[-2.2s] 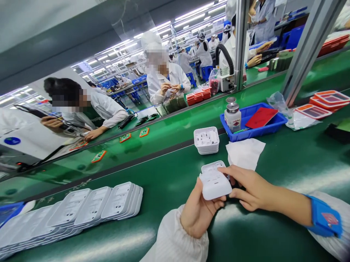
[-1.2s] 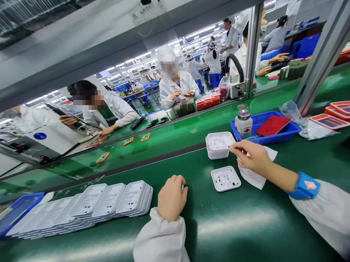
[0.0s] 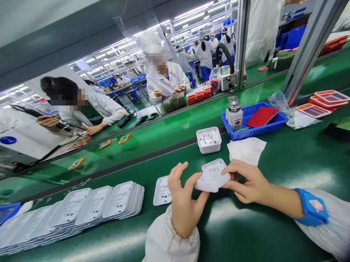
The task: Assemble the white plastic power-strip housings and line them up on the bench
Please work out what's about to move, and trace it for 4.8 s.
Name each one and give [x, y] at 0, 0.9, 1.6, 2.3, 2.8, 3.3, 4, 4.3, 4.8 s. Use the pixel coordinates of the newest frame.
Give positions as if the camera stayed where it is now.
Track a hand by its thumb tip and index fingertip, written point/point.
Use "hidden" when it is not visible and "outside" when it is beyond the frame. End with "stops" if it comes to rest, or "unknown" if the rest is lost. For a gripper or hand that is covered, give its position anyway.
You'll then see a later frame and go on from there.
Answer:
white plastic power-strip housing: [212, 180] [205, 184] [163, 186] [157, 190] [157, 190] [157, 190] hidden hidden hidden
white plastic power-strip housing: [208, 137] [208, 137] [208, 137] [210, 158] [205, 171] [210, 178] [158, 174] [153, 188] [152, 187]
left hand: [203, 184]/[201, 176] [192, 170]/[205, 173] [176, 187]/[167, 187] [212, 177]/[191, 160] [194, 175]/[193, 167] [199, 175]/[211, 174] [169, 181]/[167, 178] [161, 195]/[160, 190] [159, 199]/[158, 192]
right hand: [224, 182]/[223, 179] [221, 189]/[212, 170] [220, 169]/[216, 157] [224, 159]/[221, 161] [220, 178]/[214, 172] [222, 169]/[214, 160] [219, 178]/[213, 174] [219, 179]/[214, 178] [217, 184]/[213, 182]

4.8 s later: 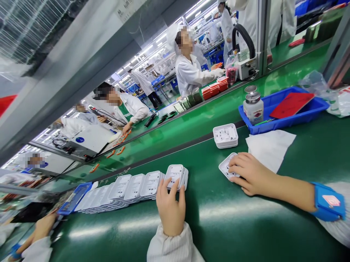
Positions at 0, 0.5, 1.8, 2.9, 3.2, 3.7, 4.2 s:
white plastic power-strip housing: [225, 134] [225, 134] [224, 168] [227, 176] [232, 172] [234, 180] [236, 179]
left hand: [180, 187]/[179, 181] [180, 186]/[170, 180] [224, 173]/[218, 164] [211, 162]/[226, 165] [209, 169]/[228, 166] [203, 169]/[234, 172] [236, 194]/[230, 181]
right hand: [234, 177]/[230, 175] [231, 178]/[227, 173] [232, 174]/[227, 161] [239, 165]/[227, 163] [240, 167]/[231, 161] [237, 170]/[229, 166] [234, 166]/[228, 150]

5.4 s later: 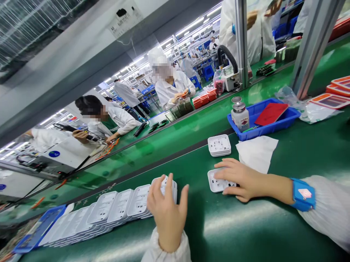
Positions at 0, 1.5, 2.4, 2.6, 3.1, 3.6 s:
white plastic power-strip housing: [219, 144] [214, 171] [212, 180] [198, 174] [146, 187] [140, 197]
left hand: [184, 187]/[173, 176] [200, 171]/[202, 167] [198, 173]/[212, 173] [201, 180]/[197, 179] [154, 189]/[146, 190] [147, 196]/[144, 192]
right hand: [225, 189]/[216, 180] [227, 177]/[218, 160] [229, 176]/[225, 182] [226, 177]/[222, 177] stops

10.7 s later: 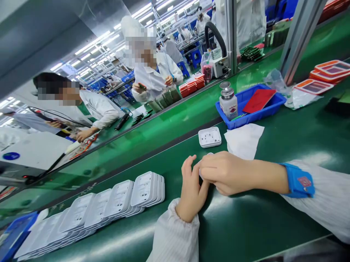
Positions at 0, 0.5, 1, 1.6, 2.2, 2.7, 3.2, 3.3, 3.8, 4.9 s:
white plastic power-strip housing: [206, 164] [208, 169] [206, 168] [207, 169] [208, 170] [208, 169] [206, 167] [206, 166] [207, 170] [137, 181]
left hand: [206, 175]/[204, 162] [214, 180]/[209, 164] [210, 177]/[205, 164] [207, 173]/[205, 167] [208, 176]/[205, 166] [207, 175]/[206, 167] [200, 175]/[199, 163] [199, 174]/[197, 161] [197, 163]/[206, 164] [151, 181]/[150, 178]
right hand: [215, 176]/[211, 185] [216, 177]/[212, 176] [216, 174]/[212, 174] [214, 168]/[212, 165] [214, 170]/[211, 164] [213, 171]/[209, 162] [214, 169]/[209, 159] [215, 169]/[210, 159] [214, 173]/[207, 155] [216, 173]/[211, 164]

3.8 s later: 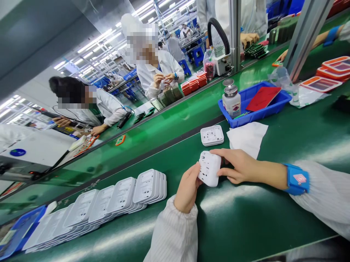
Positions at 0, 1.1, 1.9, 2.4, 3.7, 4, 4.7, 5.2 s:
white plastic power-strip housing: [209, 168] [139, 178] [140, 185] stops
white plastic power-strip housing: [212, 135] [212, 135] [214, 136] [209, 160] [209, 162] [207, 166] [208, 168] [212, 168]
left hand: [199, 162]/[208, 162] [153, 178]/[152, 175] [208, 172]/[210, 167] [205, 166]/[199, 158] [199, 160]/[207, 165] [193, 163]/[206, 165] [195, 161]/[206, 166] [199, 164]/[211, 169]
right hand: [217, 171]/[209, 153] [218, 172]/[213, 163] [223, 145]/[222, 145] [218, 157]/[220, 158] [218, 159]/[210, 149] [221, 155]/[213, 155] [220, 162]/[209, 155] [219, 163]/[209, 159]

